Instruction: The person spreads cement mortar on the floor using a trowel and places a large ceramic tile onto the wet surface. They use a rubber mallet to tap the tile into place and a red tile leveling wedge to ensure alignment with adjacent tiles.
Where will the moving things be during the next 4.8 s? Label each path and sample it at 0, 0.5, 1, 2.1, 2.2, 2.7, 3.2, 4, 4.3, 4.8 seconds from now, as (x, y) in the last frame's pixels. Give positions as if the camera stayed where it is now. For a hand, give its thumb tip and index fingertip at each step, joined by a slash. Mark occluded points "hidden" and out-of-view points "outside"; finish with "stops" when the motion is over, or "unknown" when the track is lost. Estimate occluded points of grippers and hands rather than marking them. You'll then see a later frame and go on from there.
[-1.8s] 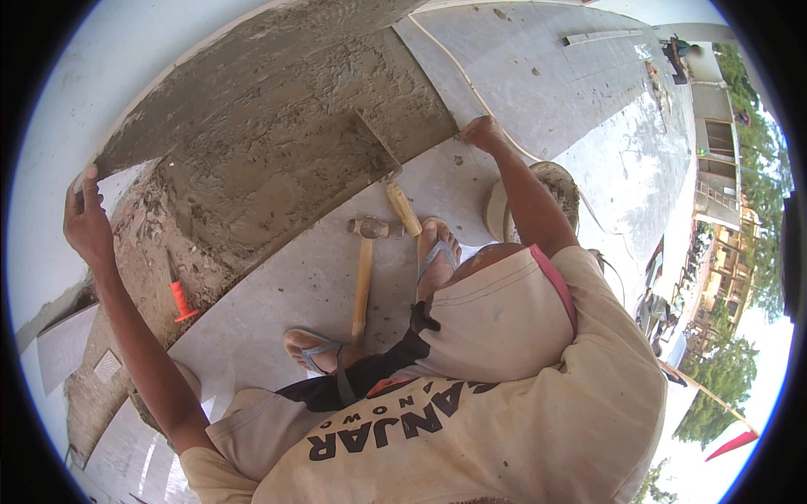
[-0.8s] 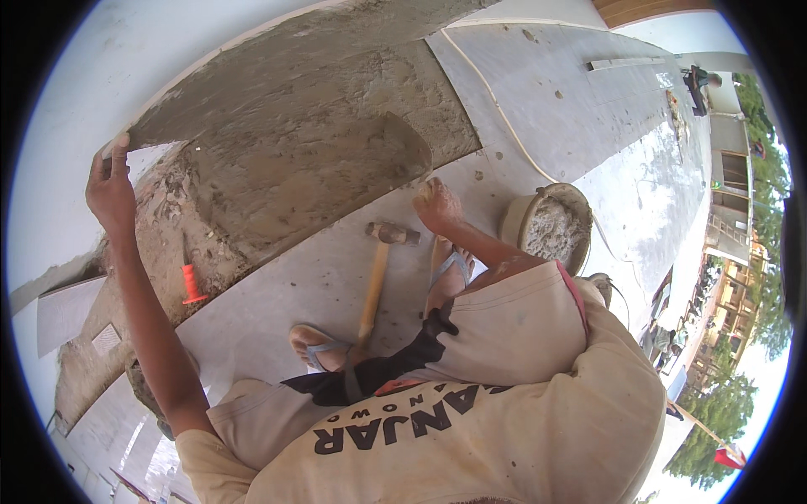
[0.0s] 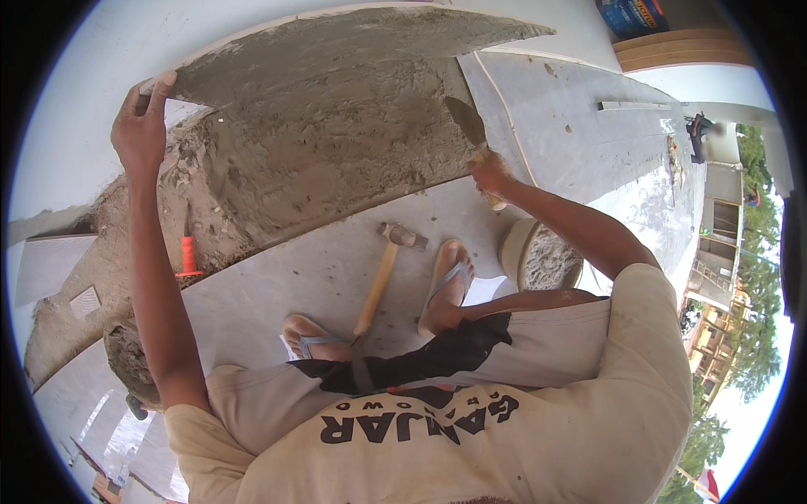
large gray ceramic tile: (347, 44) (331, 49) (317, 50) (275, 77) (278, 77) (282, 75) (292, 61) (308, 51) (313, 48) (302, 50)
wooden-handled trowel: (477, 142) (369, 186) (463, 174) (354, 198) (327, 210) (313, 209) (259, 236) (394, 139) (275, 192) (465, 101)
left hand: (171, 78)/(149, 85) (182, 72)/(158, 82) (188, 70)/(154, 77) (178, 70)/(164, 76) (181, 66)/(167, 71) (183, 71)/(152, 78) (184, 71)/(180, 77) (184, 71)/(169, 86) (192, 69)/(171, 78) (189, 71)/(164, 78)
right hand: (465, 165)/(473, 163) (366, 225)/(387, 204) (436, 194)/(454, 188) (335, 230)/(358, 216) (305, 245)/(326, 227) (294, 243)/(312, 222) (264, 273)/(276, 247) (374, 166)/(389, 159) (276, 220)/(291, 193) (436, 117)/(449, 118)

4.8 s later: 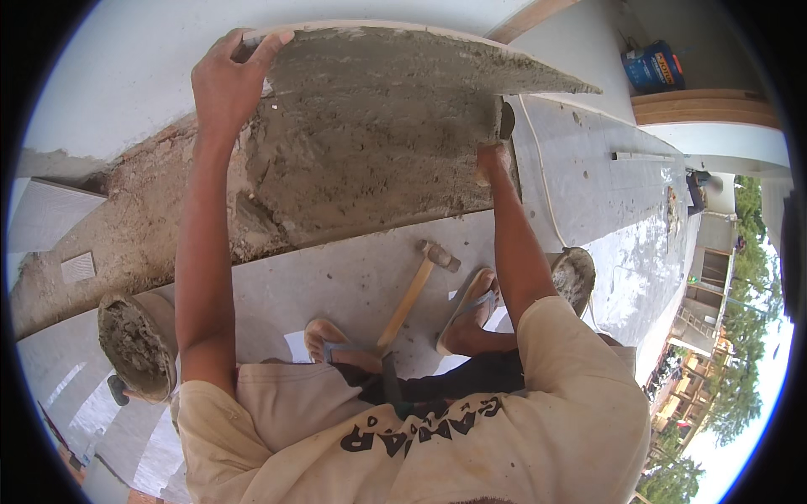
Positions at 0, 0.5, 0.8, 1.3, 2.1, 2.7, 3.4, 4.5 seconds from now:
large gray ceramic tile: (410, 59) (415, 57) (405, 55) (395, 58) (403, 58) (399, 66) (393, 75) (402, 73)
wooden-handled trowel: (501, 136) (357, 141) (315, 148) (302, 148) (276, 179) (287, 204) (345, 208) (346, 229)
left hand: (296, 39)/(250, 38) (296, 40)/(252, 38) (292, 36)/(260, 37) (298, 35)/(267, 39) (300, 34)/(271, 35) (285, 41)/(275, 41) (286, 38)/(275, 48) (269, 71)/(273, 37)
right hand: (477, 147)/(486, 150) (342, 167)/(363, 153) (313, 176)/(333, 157) (286, 180)/(302, 164) (274, 212)/(289, 187) (291, 237)/(309, 216) (330, 242)/(351, 222) (322, 263)/(347, 245)

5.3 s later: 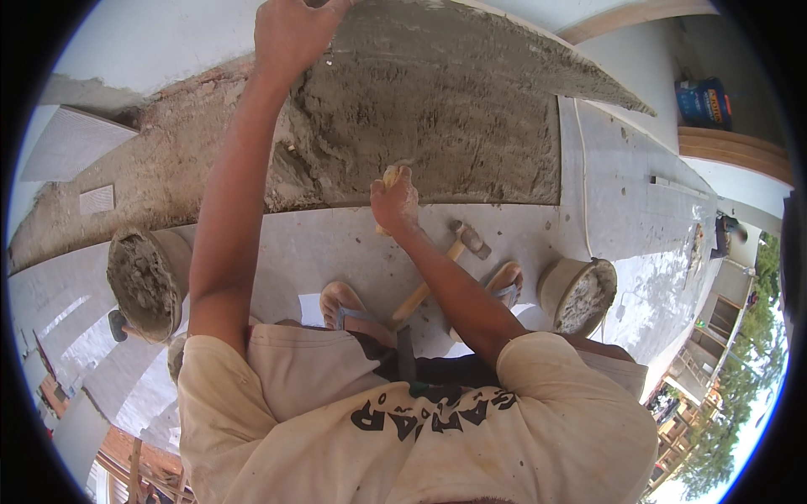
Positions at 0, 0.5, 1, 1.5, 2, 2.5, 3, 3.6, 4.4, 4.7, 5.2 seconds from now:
large gray ceramic tile: (467, 43) (467, 42) (476, 33) (465, 38) (493, 43) (492, 56) (484, 117) (451, 135) (448, 138) (448, 135) (455, 137)
wooden-handled trowel: (403, 157) (320, 160) (460, 105) (296, 116) (442, 166) (418, 221) (404, 253) stops
left hand: outside outside outside (362, 2)/outside outside (344, 27)/(319, 32) (290, 119)/(295, 123) (312, 167)/(312, 173) (313, 173)/(310, 180) (308, 172)/(303, 181) (312, 165)/(311, 176)
right hand: (379, 182)/(402, 171) (314, 194)/(334, 171) (434, 138)/(449, 120) (286, 146)/(304, 126) (457, 198)/(463, 169) (435, 263)/(428, 234) (478, 193)/(471, 187) (567, 200)/(566, 201) (554, 203)/(550, 201) (552, 181)/(552, 183) (555, 169)/(552, 174)

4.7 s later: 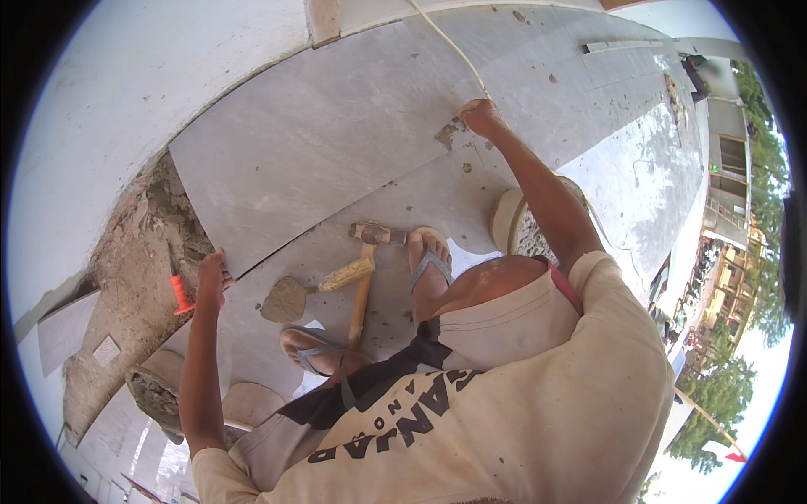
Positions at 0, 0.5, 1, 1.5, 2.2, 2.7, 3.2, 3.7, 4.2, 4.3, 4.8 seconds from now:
steel hammer with wooden handle: (363, 281) (363, 281) (363, 281) (363, 281) (363, 281) (363, 281) (363, 281) (361, 290) (372, 255) (373, 241) (357, 107)
left hand: (221, 249)/(226, 255) (216, 246)/(223, 252) (222, 241)/(228, 247) (223, 239)/(230, 244) (227, 238)/(234, 244) (232, 236)/(230, 249) (252, 247)/(230, 254) (253, 246)/(229, 246) (271, 201)/(247, 169) (273, 203)/(250, 166) (277, 199)/(250, 158)
right hand: (460, 113)/(464, 115) (454, 101)/(458, 106) (458, 101)/(461, 104) (461, 107)/(462, 109) (462, 107)/(464, 106) (458, 108)/(458, 103) (455, 107)/(457, 97) (370, 247)/(362, 219) (401, 214)/(401, 197) (414, 199)/(417, 188) (415, 86)/(423, 62)

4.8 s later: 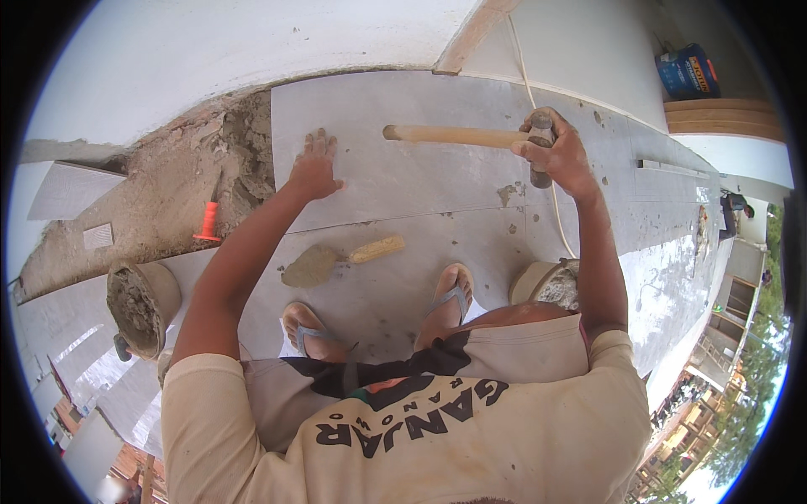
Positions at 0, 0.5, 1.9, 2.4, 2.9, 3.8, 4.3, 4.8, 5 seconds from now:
steel hammer with wooden handle: (477, 137) (399, 58) (486, 92) (516, 104) (528, 103) (512, 100) (443, 118) (318, 144) (301, 150)
left hand: (339, 184)/(332, 137) (343, 186)/(332, 138) (341, 193)/(328, 139) (351, 192)/(332, 138) (350, 194)/(330, 140) (323, 176)/(301, 153) (290, 213)/(278, 224) (289, 218)/(276, 227) (291, 221)/(275, 229)
right hand: (514, 142)/(524, 125) (403, 34)/(404, 14) (510, 66)/(504, 53) (531, 88)/(525, 71) (550, 81)/(548, 64) (537, 85)/(542, 65) (494, 89)/(498, 64) (349, 107)/(348, 64) (322, 122)/(314, 83)

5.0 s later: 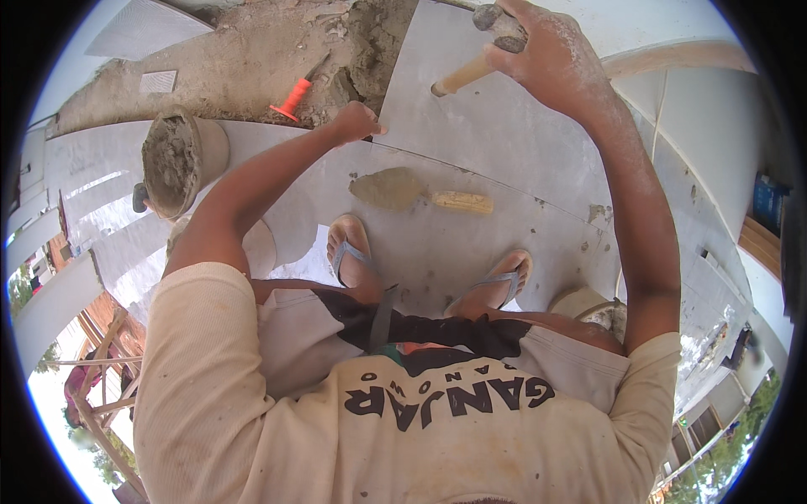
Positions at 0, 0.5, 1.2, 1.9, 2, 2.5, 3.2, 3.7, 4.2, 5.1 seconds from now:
steel hammer with wooden handle: (474, 67) (478, 94) (450, 265) (446, 263) (438, 257) (447, 258) stops
black rubber mallet: (143, 199) (143, 199) (138, 207) (159, 201) (143, 213) (143, 200) (88, 167) (131, 122) (172, 92) (193, 90)
chisel with orange-red grip: (298, 93) (298, 93) (298, 93) (298, 93) (298, 93) (298, 93) (298, 90) (350, 31) outside outside
left hand: (384, 131)/(364, 133) (389, 140)/(374, 124) (141, 188)/(146, 195) (186, 214)/(189, 219) (176, 216)/(181, 220) (139, 222)/(139, 228) (71, 224)/(78, 223) (86, 221)/(96, 209) (108, 181)/(117, 169) (124, 163)/(133, 153)
right hand: (494, 52)/(500, 13) (516, 70)/(530, 35) (500, 237)/(505, 227) (496, 249)/(517, 228) (487, 247)/(508, 226) (504, 248)/(516, 226) (292, 113)/(303, 83) (357, 30)/(358, 22) outside outside

